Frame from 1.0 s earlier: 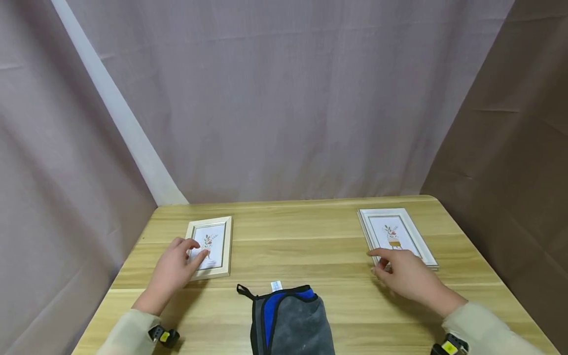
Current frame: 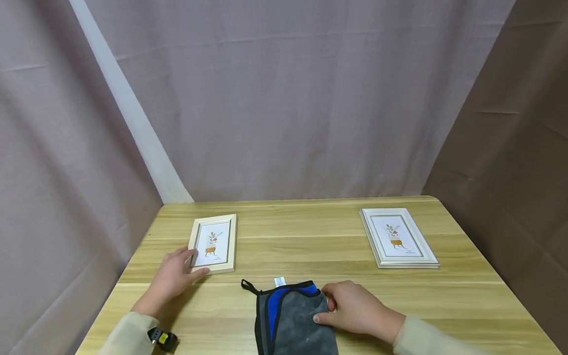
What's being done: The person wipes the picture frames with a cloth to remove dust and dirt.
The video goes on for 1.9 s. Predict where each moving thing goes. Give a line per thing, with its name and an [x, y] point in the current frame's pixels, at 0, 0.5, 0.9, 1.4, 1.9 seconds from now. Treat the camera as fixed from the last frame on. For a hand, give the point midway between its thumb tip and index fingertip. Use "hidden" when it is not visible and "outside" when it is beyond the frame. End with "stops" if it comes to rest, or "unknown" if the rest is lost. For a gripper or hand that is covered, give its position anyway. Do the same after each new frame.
light wooden picture frame: [212, 244] [234, 242] [266, 242] [284, 244] [286, 242]
gray and blue cloth: [296, 320] [296, 320] [296, 321] [303, 318] [306, 314]
left hand: [214, 259] [233, 257] [264, 258] [283, 260] [285, 259]

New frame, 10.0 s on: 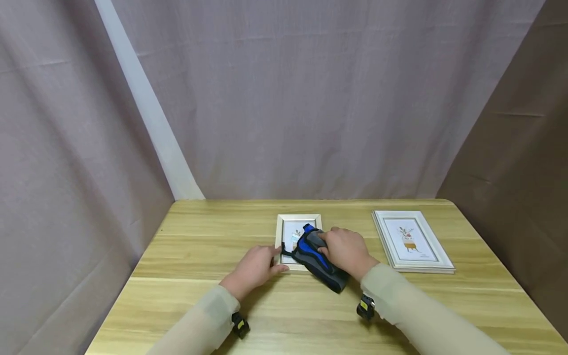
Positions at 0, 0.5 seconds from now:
gray and blue cloth: [320, 257] [318, 237]
right hand: [328, 242] [326, 224]

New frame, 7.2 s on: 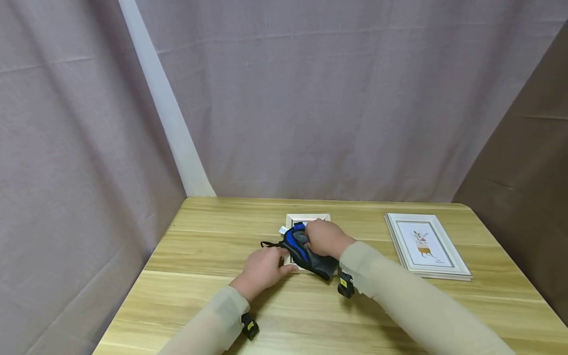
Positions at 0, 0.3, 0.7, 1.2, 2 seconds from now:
gray and blue cloth: hidden [313, 258] [316, 262] [316, 256] [313, 240]

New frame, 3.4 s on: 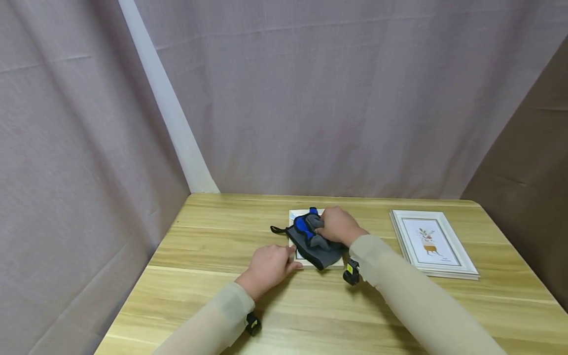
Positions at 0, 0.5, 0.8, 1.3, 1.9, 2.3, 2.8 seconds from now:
gray and blue cloth: hidden [317, 250] [316, 254] [314, 258] [311, 254] [312, 251] [312, 238]

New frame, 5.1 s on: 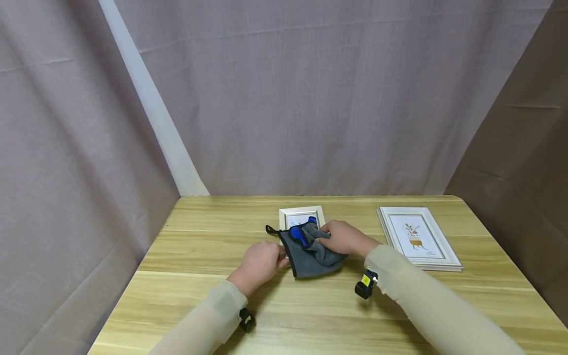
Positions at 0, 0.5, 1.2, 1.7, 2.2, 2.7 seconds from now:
gray and blue cloth: hidden [313, 257] [311, 290] [315, 302] [323, 307] [322, 307]

